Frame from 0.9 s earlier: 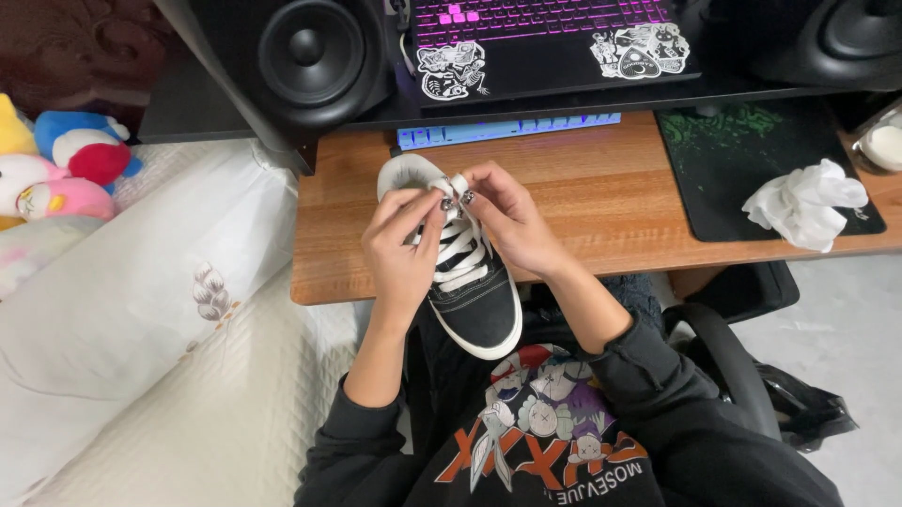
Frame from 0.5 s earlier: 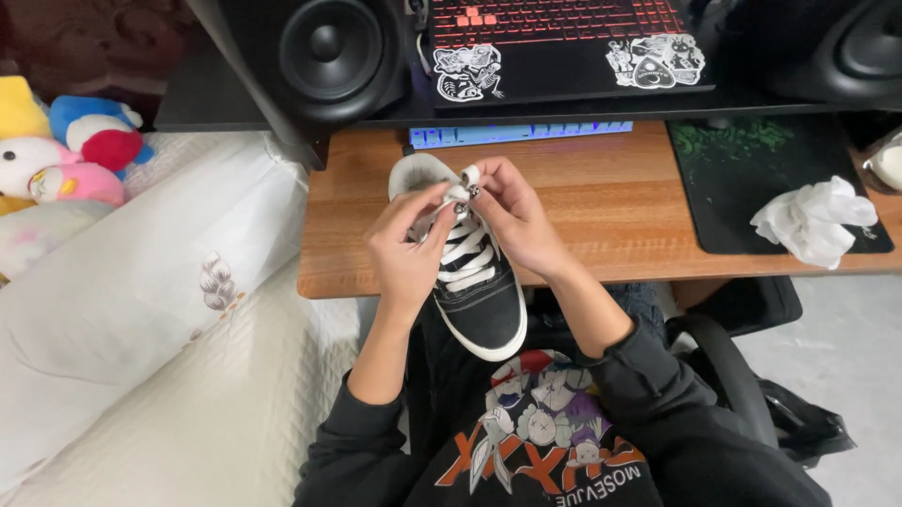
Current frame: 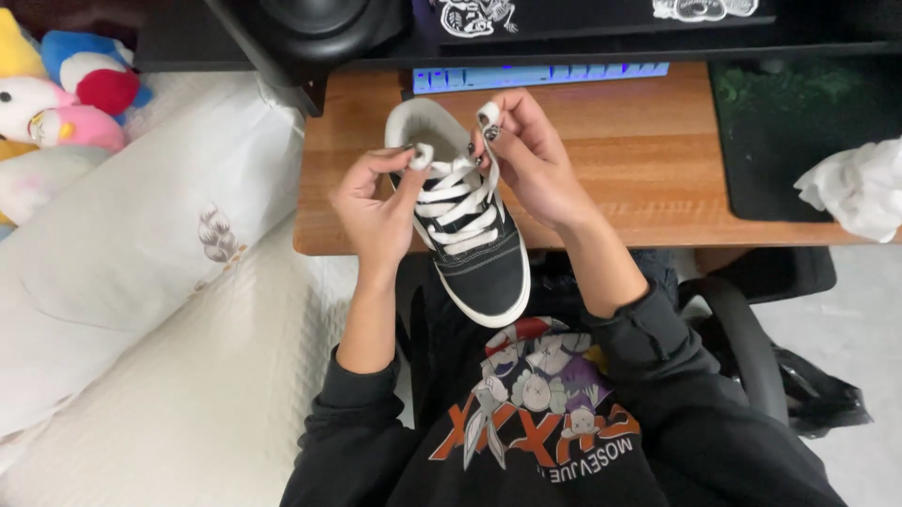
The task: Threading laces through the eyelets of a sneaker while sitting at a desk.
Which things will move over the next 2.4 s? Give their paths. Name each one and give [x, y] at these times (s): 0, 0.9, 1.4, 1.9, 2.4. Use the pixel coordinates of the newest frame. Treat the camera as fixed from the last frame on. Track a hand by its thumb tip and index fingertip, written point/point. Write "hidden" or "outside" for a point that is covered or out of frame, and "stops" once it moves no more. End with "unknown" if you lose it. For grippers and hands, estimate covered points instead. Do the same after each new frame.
white shoelace: [459, 186] [455, 214] [456, 215] [461, 204] [472, 197]
left hand: [426, 161]/[413, 154] [445, 197]/[441, 202] [444, 187]/[438, 195] [437, 181]/[444, 203] [453, 189]/[465, 184]
right hand: [491, 129]/[486, 123] [454, 189]/[460, 169] [448, 216]/[435, 184] [457, 165]/[451, 162] [475, 143]/[468, 140]

